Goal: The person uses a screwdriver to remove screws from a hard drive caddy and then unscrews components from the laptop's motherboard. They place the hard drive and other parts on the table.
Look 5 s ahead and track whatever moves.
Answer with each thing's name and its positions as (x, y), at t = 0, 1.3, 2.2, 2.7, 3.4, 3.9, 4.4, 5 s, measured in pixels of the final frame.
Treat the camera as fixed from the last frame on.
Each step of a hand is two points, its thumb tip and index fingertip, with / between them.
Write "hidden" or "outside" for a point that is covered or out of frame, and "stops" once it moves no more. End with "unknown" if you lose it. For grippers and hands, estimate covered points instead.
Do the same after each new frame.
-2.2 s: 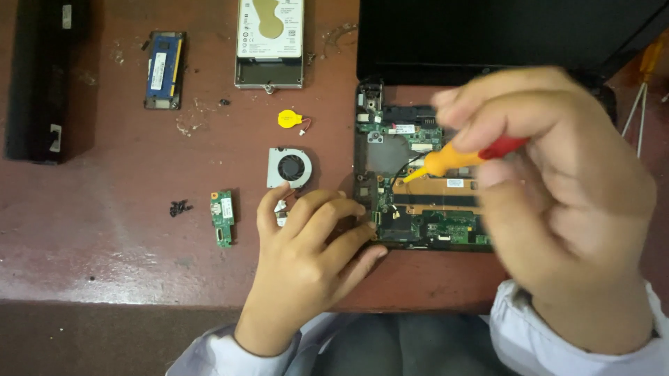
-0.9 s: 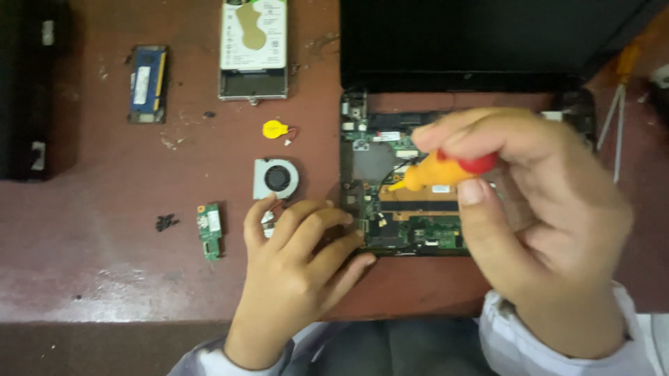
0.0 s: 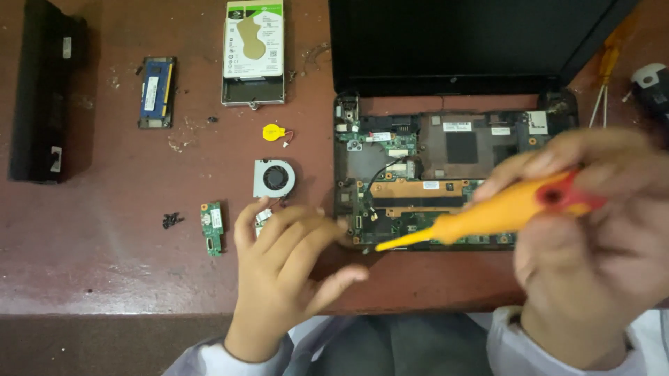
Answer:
yellow-orange screwdriver with red cap: (486, 216) hidden hidden hidden (572, 203) (566, 201) (574, 201) (565, 198)
copper heatsink plate with black strip: (420, 196) (420, 196) (420, 196) (420, 196) (420, 196) (425, 200) (429, 207) (153, 263)
left hand: (370, 267)/(344, 230) (286, 230)/(285, 227) (255, 234)/(261, 240) (260, 255)/(291, 231) (379, 244)/(386, 221) (418, 228)/(412, 186) (416, 205)/(417, 207) (133, 266)/(131, 273)

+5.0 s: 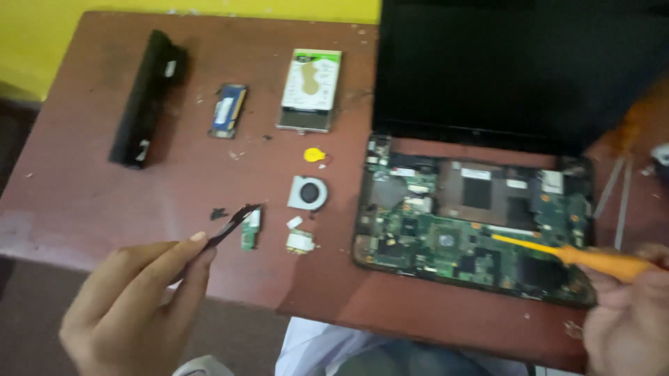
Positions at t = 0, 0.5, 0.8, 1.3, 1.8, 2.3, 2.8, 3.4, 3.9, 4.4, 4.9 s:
yellow-orange screwdriver with red cap: (585, 259) (603, 263) (614, 266) (635, 271) outside outside (629, 254) (636, 252) stops
copper heatsink plate with black strip: (217, 238) (175, 213) (182, 213) stops
black laptop palmrest frame: hidden hidden hidden hidden outside outside outside outside outside outside (470, 213)
left hand: (205, 237)/(204, 242) (173, 219)/(174, 224) (183, 224)/(175, 216) (265, 242)/(255, 239) (414, 226)/(421, 225) (423, 244)/(422, 220) (429, 281)/(421, 223) (419, 285)/(415, 240) (427, 285)/(414, 230) (425, 279)/(406, 225) (438, 302)/(426, 241)

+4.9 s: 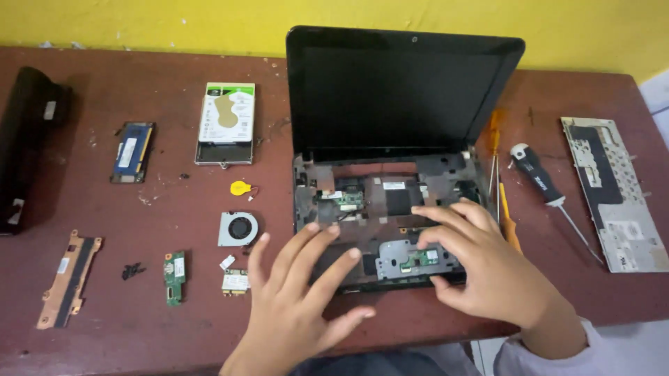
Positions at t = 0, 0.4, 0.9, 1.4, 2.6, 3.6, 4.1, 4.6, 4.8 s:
yellow-orange screwdriver with red cap: (509, 225) (509, 225) (606, 247) (523, 220) (516, 233) (491, 235) (481, 223) (477, 228) (476, 229)
left hand: (373, 308)/(354, 253) (374, 288)/(355, 246) (399, 303)/(385, 253) (417, 317)/(416, 270) (408, 291)/(417, 271) (408, 290)/(417, 269) (405, 294)/(416, 272) (403, 301)/(415, 274) (402, 304)/(415, 275)
right hand: (436, 280)/(420, 253) (503, 290)/(508, 254) (603, 262)/(606, 265) (538, 225)/(538, 220) (511, 234)/(523, 229) (497, 256)/(527, 256) (495, 239)/(514, 229) (544, 212)/(508, 239) (538, 201)/(512, 242)

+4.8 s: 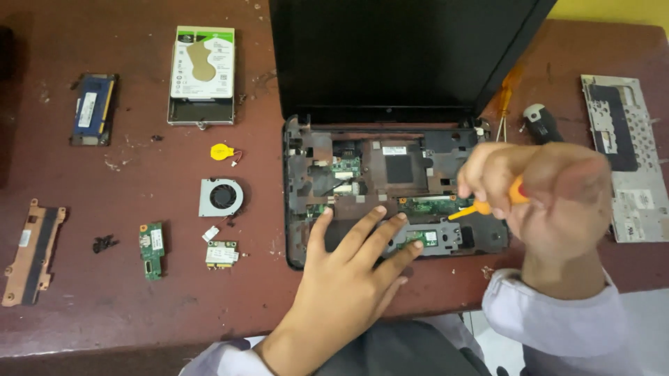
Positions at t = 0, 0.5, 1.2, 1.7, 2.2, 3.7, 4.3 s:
yellow-orange screwdriver with red cap: (497, 201) (507, 193) (504, 193) (509, 178) (515, 181) (529, 184) (520, 173)
right hand: (573, 167)/(531, 214) (582, 153)/(536, 163) (521, 204)/(550, 159) (525, 155)/(538, 154) (520, 161)/(542, 152) (564, 182)/(577, 153) (534, 171)/(548, 159)

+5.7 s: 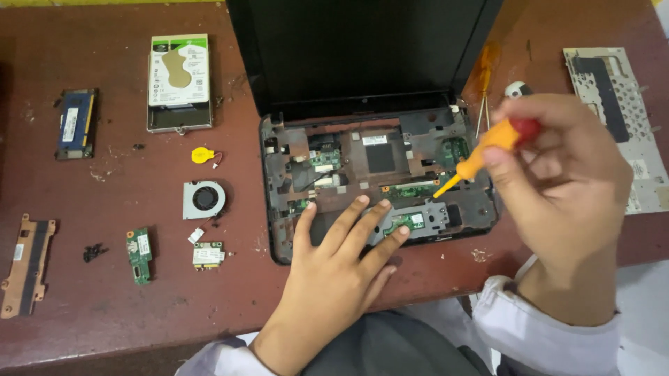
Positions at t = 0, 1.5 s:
yellow-orange screwdriver with red cap: (483, 157) (466, 208)
left hand: (390, 267)/(403, 233) (376, 270)/(362, 264)
right hand: (489, 145)/(511, 111) (511, 193)/(538, 166)

